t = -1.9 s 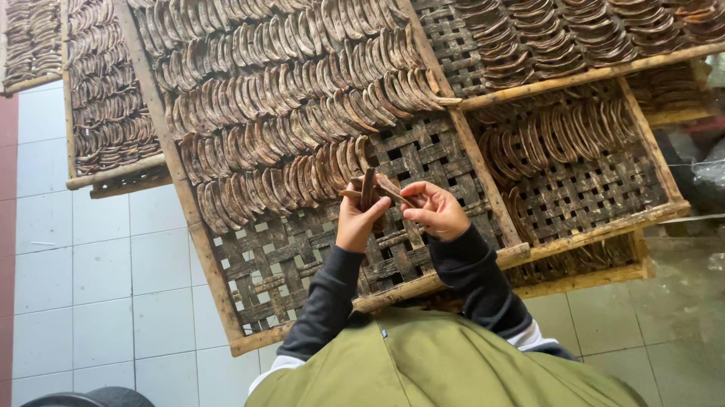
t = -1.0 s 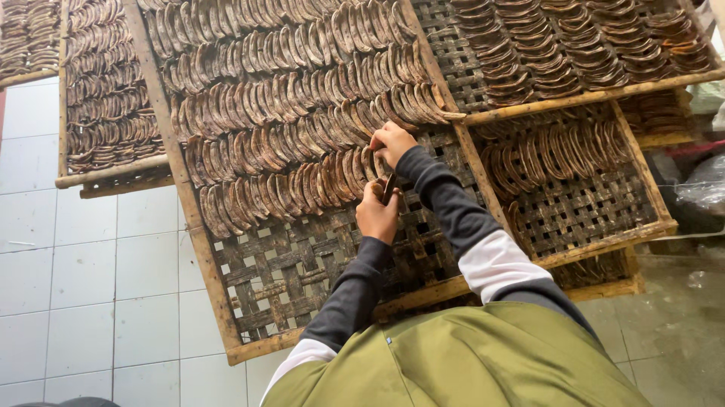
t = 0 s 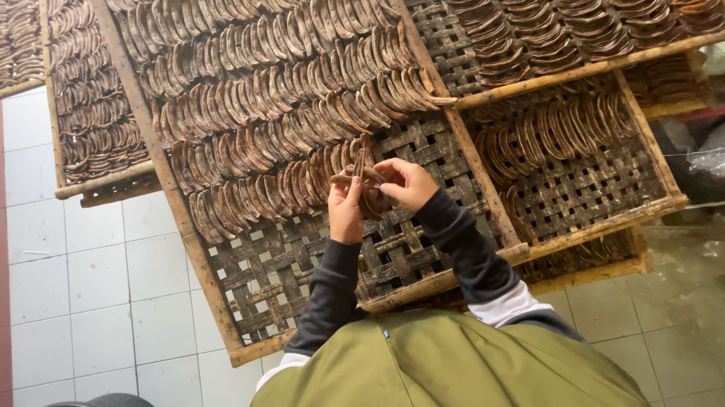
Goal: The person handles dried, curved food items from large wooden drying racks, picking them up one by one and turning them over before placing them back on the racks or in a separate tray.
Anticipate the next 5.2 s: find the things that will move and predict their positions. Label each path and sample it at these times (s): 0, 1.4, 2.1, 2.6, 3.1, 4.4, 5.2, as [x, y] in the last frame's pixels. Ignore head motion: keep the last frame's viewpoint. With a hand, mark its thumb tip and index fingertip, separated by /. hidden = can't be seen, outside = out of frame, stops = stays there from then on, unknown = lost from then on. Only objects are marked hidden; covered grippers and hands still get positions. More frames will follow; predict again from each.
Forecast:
small bunch of dried banana slices: [353, 177] [353, 139] [373, 121] [359, 122] [368, 133] [378, 123] hidden
curved dried banana slice: [372, 173] [385, 151] [386, 159] [386, 168] [386, 168] hidden hidden
curved dried banana slice: hidden hidden hidden hidden [395, 142] [391, 161] [406, 152]
left hand: [354, 178]/[353, 168] [363, 133]/[362, 123] [380, 137]/[366, 121] [359, 114]/[366, 110] [386, 130]/[382, 117] [376, 126]/[371, 119] [406, 128]/[406, 115]
right hand: [381, 187]/[374, 170] [395, 164]/[388, 150] [389, 170]/[390, 163] [384, 163]/[406, 151] [406, 155]/[403, 139] [398, 174]/[400, 168] [422, 153]/[429, 144]

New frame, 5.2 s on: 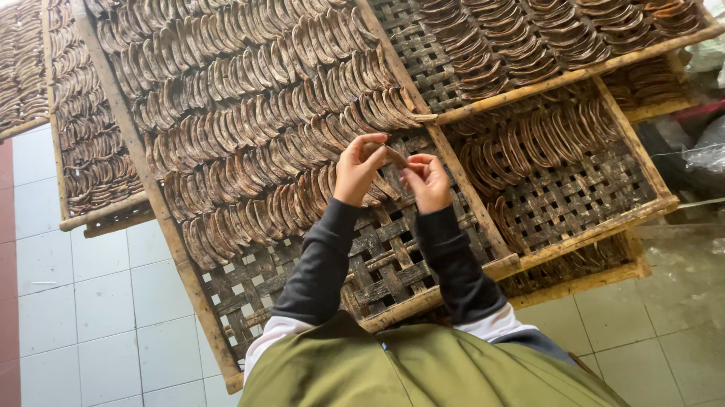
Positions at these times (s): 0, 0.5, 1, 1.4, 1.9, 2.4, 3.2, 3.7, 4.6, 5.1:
curved dried banana slice: [389, 153] [401, 163] [385, 165] [390, 161] [390, 161] [390, 161] [390, 161] [390, 161] hidden hidden
small bunch of dried banana slices: [504, 223] [504, 223] [504, 223] [504, 223] [504, 223] [507, 197] [538, 187] [398, 189] [370, 135] [370, 129]
curved dried banana slice: hidden hidden hidden hidden hidden hidden hidden [449, 169] [382, 167] [384, 177]
left hand: [385, 148]/[384, 135] [401, 164]/[396, 150] [381, 155]/[375, 139] [376, 142]/[373, 136] [400, 146]/[401, 139] [491, 187]/[501, 170] [502, 209]/[496, 158] [410, 179]/[407, 163] [376, 144]/[365, 138] [385, 133]/[388, 123]
right hand: [403, 169]/[410, 161] [403, 166]/[409, 160] [388, 178]/[392, 170] [501, 192]/[516, 182] [485, 214]/[481, 196] [486, 214]/[480, 197] [526, 181]/[536, 164] [457, 171]/[463, 163] [390, 175]/[397, 169] [382, 158]/[400, 137]

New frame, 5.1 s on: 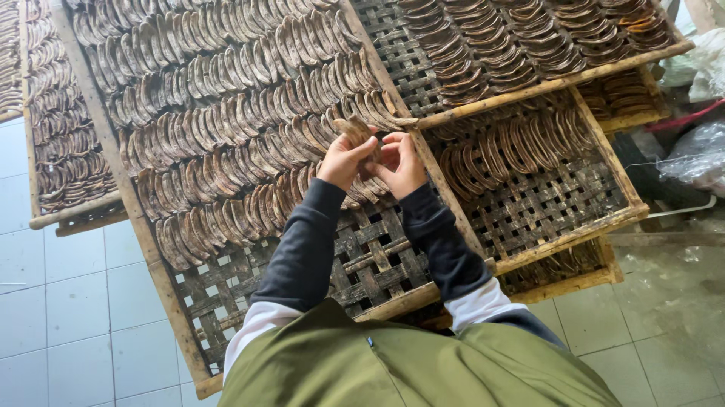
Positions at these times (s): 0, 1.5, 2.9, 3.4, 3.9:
small bunch of dried banana slices: [355, 136] [387, 156] [388, 164] stops
curved dried banana slice: hidden [407, 142] [390, 162] [405, 162] [405, 162]
left hand: [370, 140]/[373, 129] [386, 137]/[392, 144] [382, 139]/[369, 126] [391, 178]/[392, 150] [508, 274]/[516, 231]
right hand: [367, 165]/[385, 145] [421, 147]/[423, 123] [397, 180]/[403, 172] [447, 171]/[449, 163] [523, 235]/[526, 230]

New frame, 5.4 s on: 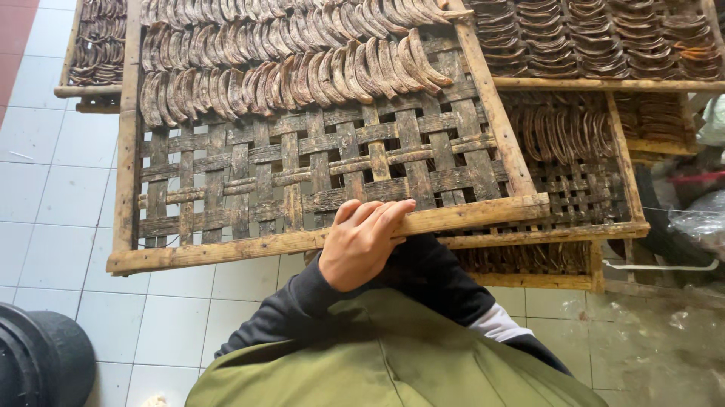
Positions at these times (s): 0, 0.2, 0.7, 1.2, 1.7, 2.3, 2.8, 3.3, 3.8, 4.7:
large woven bamboo drying tray: [300, 62] [299, 59] [292, 61] [285, 55] [271, 54] stops
handful of dried banana slices: hidden hidden hidden [519, 197] [470, 178] [373, 163] [369, 158] stops
curved dried banana slice: hidden hidden hidden hidden hidden [389, 142] [423, 83] [423, 75] [413, 58] hidden
left hand: [395, 239]/[411, 199] [390, 237]/[409, 200] [385, 228]/[403, 197] [384, 224]/[402, 197] [386, 225]/[387, 187] [377, 151]/[375, 133] [391, 76]/[397, 70] [420, 54]/[425, 37] [414, 28]/[413, 24] [414, 54]/[422, 62]
right hand: [386, 224]/[388, 210] [390, 223]/[392, 207] [424, 214]/[430, 193] [523, 202]/[538, 191] [484, 170]/[472, 138] [404, 137]/[401, 125] [428, 92]/[443, 58] [430, 87]/[432, 79] [424, 74]/[427, 63] [474, 96]/[462, 98]

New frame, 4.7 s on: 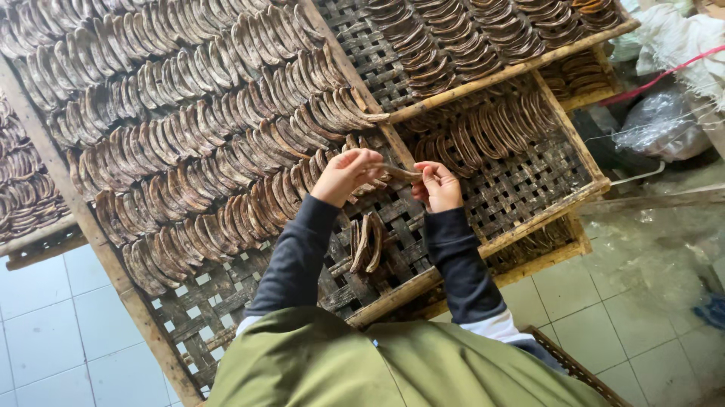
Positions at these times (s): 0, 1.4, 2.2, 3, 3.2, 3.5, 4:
handful of dried banana slices: [366, 243] [366, 243] [366, 243] [366, 243] [367, 233] [362, 234] [375, 220]
curved dried banana slice: [397, 172] [390, 153] [382, 157] stops
curved dried banana slice: hidden hidden hidden hidden [369, 238] [405, 208] [420, 200]
left hand: [370, 157]/[377, 157] [386, 159]/[379, 131] [379, 127]/[371, 115] [379, 240]/[344, 199] [367, 252]/[354, 213] [363, 251]/[350, 223] [388, 215]/[380, 198]
right hand: [427, 166]/[417, 167] [380, 202]/[384, 185] [403, 151]/[407, 146] [379, 217]/[375, 197] [380, 236]/[379, 223] [425, 209]/[434, 198] [426, 207]/[434, 209]

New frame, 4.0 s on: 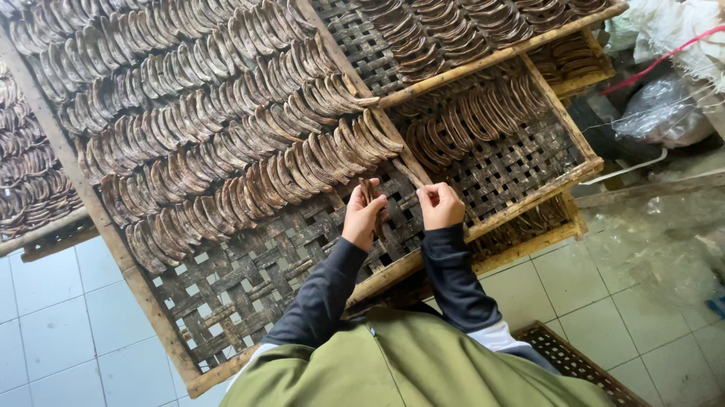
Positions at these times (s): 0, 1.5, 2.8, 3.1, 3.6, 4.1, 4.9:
handful of dried banana slices: [373, 206] [392, 197] [400, 179] [392, 179] stops
large handful of dried banana slices: [498, 109] [498, 109] [498, 109] [498, 109] [498, 109] [498, 109] [476, 96]
left hand: [383, 197]/[376, 182] [400, 191]/[398, 176] [407, 207]/[408, 178] [366, 181]/[361, 167] [396, 200]/[385, 178] [344, 204]/[337, 192] [347, 200]/[342, 188]
right hand: [420, 189]/[428, 190] [417, 194]/[425, 177] [411, 194]/[415, 184] [399, 201]/[403, 195] [436, 169]/[437, 163] [507, 96]/[527, 79] [470, 110]/[492, 102]

